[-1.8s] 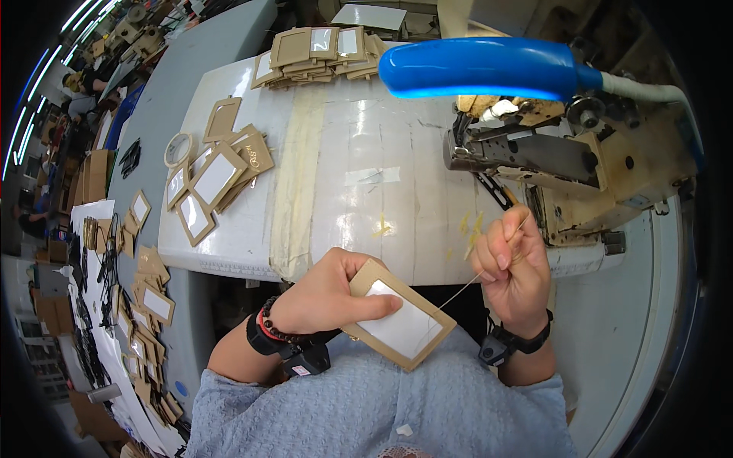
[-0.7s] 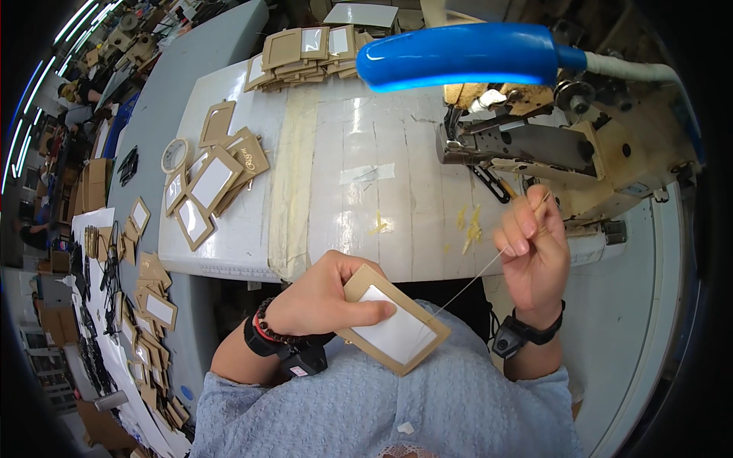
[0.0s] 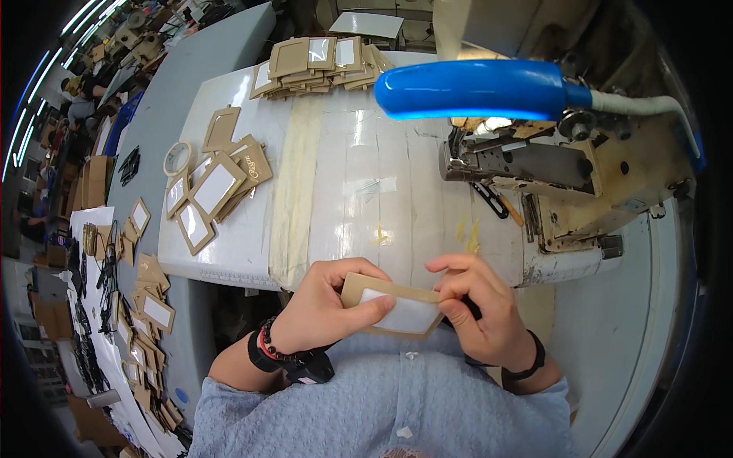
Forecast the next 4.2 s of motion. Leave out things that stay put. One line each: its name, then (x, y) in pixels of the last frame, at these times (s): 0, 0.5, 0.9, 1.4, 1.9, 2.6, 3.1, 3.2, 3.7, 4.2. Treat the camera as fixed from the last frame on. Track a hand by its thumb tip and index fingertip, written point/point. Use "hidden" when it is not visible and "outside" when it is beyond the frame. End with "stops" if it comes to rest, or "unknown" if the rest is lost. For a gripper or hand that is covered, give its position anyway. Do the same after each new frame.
tan card holder with clear window: (393, 306) (388, 309) (384, 325) (383, 335) (386, 339) (387, 340) (388, 338) (389, 338) (387, 326) (387, 327)
sewing needle with thread: (439, 300) (457, 278) (426, 307) (418, 316) (419, 317) (417, 322) (420, 320) (418, 325) (415, 316) (408, 317)
left hand: (391, 305)/(388, 292) (389, 310)/(390, 285) (388, 324)/(388, 306) (390, 330)/(389, 316) (391, 328)/(389, 316) (396, 331)/(393, 319) (397, 330)/(394, 320) (397, 329)/(394, 319) (398, 309)/(394, 302) (399, 312)/(393, 306)
right hand: (445, 296)/(449, 292) (463, 277)/(459, 274) (450, 320)/(433, 313) (445, 322)/(427, 315) (445, 317)/(426, 314) (435, 312)/(429, 315) (434, 306)/(428, 310) (432, 309)/(426, 313) (428, 311)/(424, 301) (425, 300)/(423, 300)

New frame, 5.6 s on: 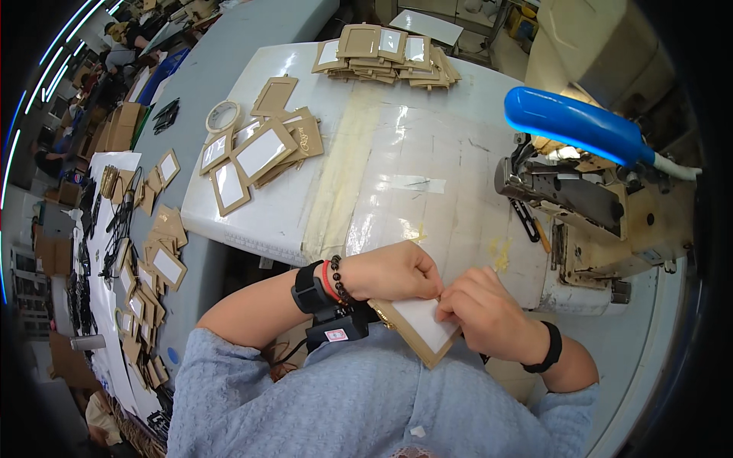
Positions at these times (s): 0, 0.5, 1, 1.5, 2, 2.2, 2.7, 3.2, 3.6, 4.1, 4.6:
tan card holder with clear window: (420, 321) (448, 285) (443, 257) (448, 228) (449, 229) (445, 231) (452, 254) (449, 259) (442, 259) (442, 275) (459, 280)
sewing needle with thread: (438, 310) (450, 290) (464, 263) (461, 242) (461, 265) (460, 273) (479, 264) (484, 267) (492, 260) (489, 268) (494, 264)
left hand: (435, 293)/(435, 299) (445, 265)/(446, 257) (440, 232)/(440, 226) (442, 201)/(439, 201) (439, 200)/(436, 200) (436, 212)/(433, 204) (441, 255)/(439, 232) (437, 262)/(435, 237) (422, 250)/(427, 223) (434, 250)/(442, 254) (452, 275)/(462, 250)
right hand: (449, 317)/(444, 316) (437, 342)/(432, 343) (471, 285)/(477, 285) (480, 254)/(480, 256) (470, 278)/(471, 276) (468, 284)/(467, 279) (484, 265)/(487, 263) (485, 273)/(490, 272) (496, 270)/(501, 269) (494, 279)/(499, 276) (495, 270)/(500, 269)

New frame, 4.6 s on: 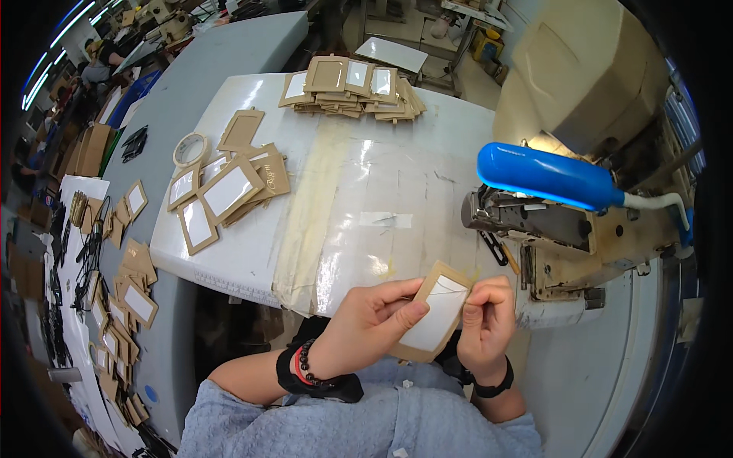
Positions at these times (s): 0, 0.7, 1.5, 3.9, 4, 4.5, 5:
tan card holder with clear window: (432, 313) (423, 307) (411, 295) (411, 285) (411, 285) (413, 294) (414, 297)
sewing needle with thread: (465, 294) (436, 295) (427, 287) (412, 284) (413, 284) (420, 287) (420, 287)
left hand: (424, 309)/(432, 284) (411, 305)/(416, 274) (408, 299)/(398, 273) (400, 288)/(392, 271) (400, 287)/(393, 272) (399, 285)/(397, 284) (404, 283)/(398, 290)
right hand: (466, 300)/(471, 298) (443, 298)/(448, 295) (433, 291)/(440, 288) (420, 290)/(423, 290) (421, 290)/(424, 289) (428, 285)/(430, 288) (429, 285)/(430, 289)

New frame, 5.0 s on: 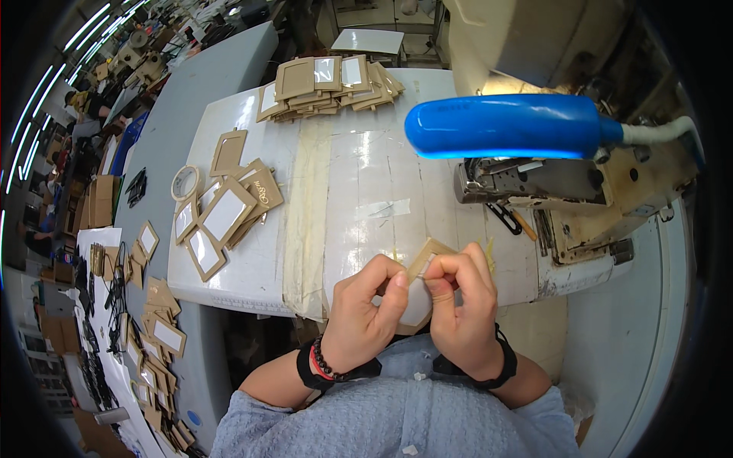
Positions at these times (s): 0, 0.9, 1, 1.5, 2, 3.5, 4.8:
left hand: (403, 275)/(400, 283) (407, 277)/(407, 288) (406, 278)/(405, 288) (404, 276)/(404, 287) (400, 274)/(399, 285) (407, 282)/(406, 292) (417, 287)/(410, 279)

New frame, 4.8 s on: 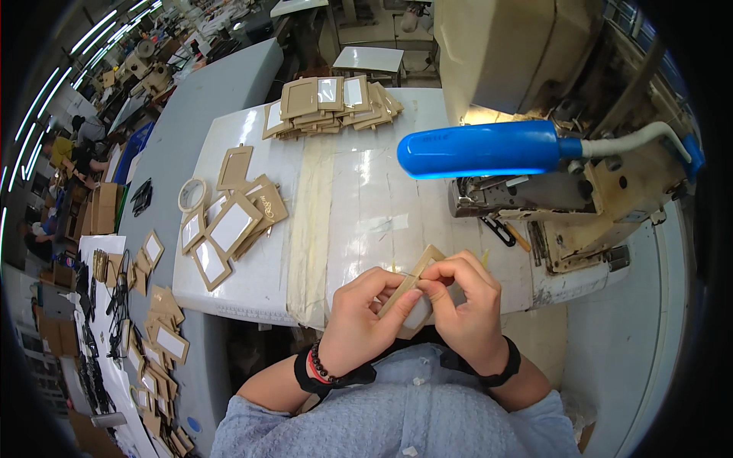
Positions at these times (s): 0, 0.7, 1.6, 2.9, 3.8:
tan card holder with clear window: (416, 292) (402, 290) (429, 273) (409, 245) (406, 236)
left hand: (414, 296)/(408, 289) (415, 289)/(410, 284) (378, 262)/(422, 274) (369, 254)/(395, 241) (377, 257)/(398, 241)
right hand: (428, 280)/(437, 280) (421, 277)/(421, 269) (392, 310)/(401, 309) (459, 340)/(460, 335) (414, 280)/(415, 271)

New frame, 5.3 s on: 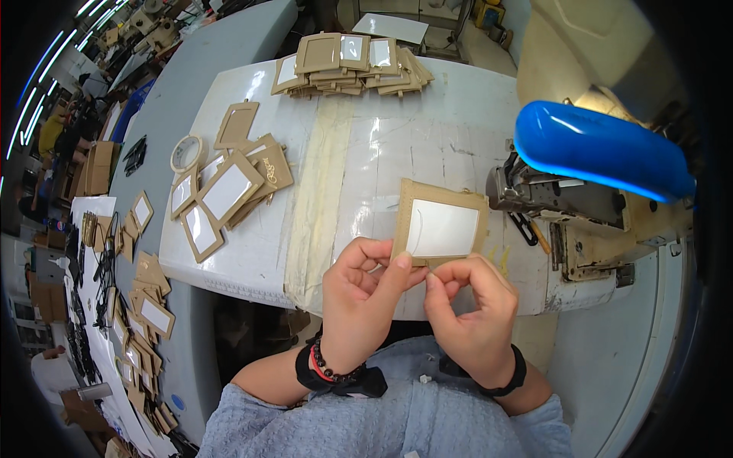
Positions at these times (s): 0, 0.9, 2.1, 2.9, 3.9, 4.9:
tan card holder with clear window: (440, 227) (443, 221) (439, 232) (439, 242) (461, 316) (467, 373)
sewing needle with thread: (427, 270) (428, 269) (425, 267) (475, 224) (527, 260) (539, 273)
left hand: (400, 256)/(402, 247) (411, 270)/(400, 259) (409, 285)/(403, 268) (412, 281)/(403, 262) (426, 293)/(428, 282) (450, 339)/(452, 332)
right hand: (434, 279)/(441, 281) (430, 268)/(444, 269) (427, 269)/(437, 265) (481, 232)/(485, 215) (559, 236)/(552, 226) (565, 265)/(566, 262)

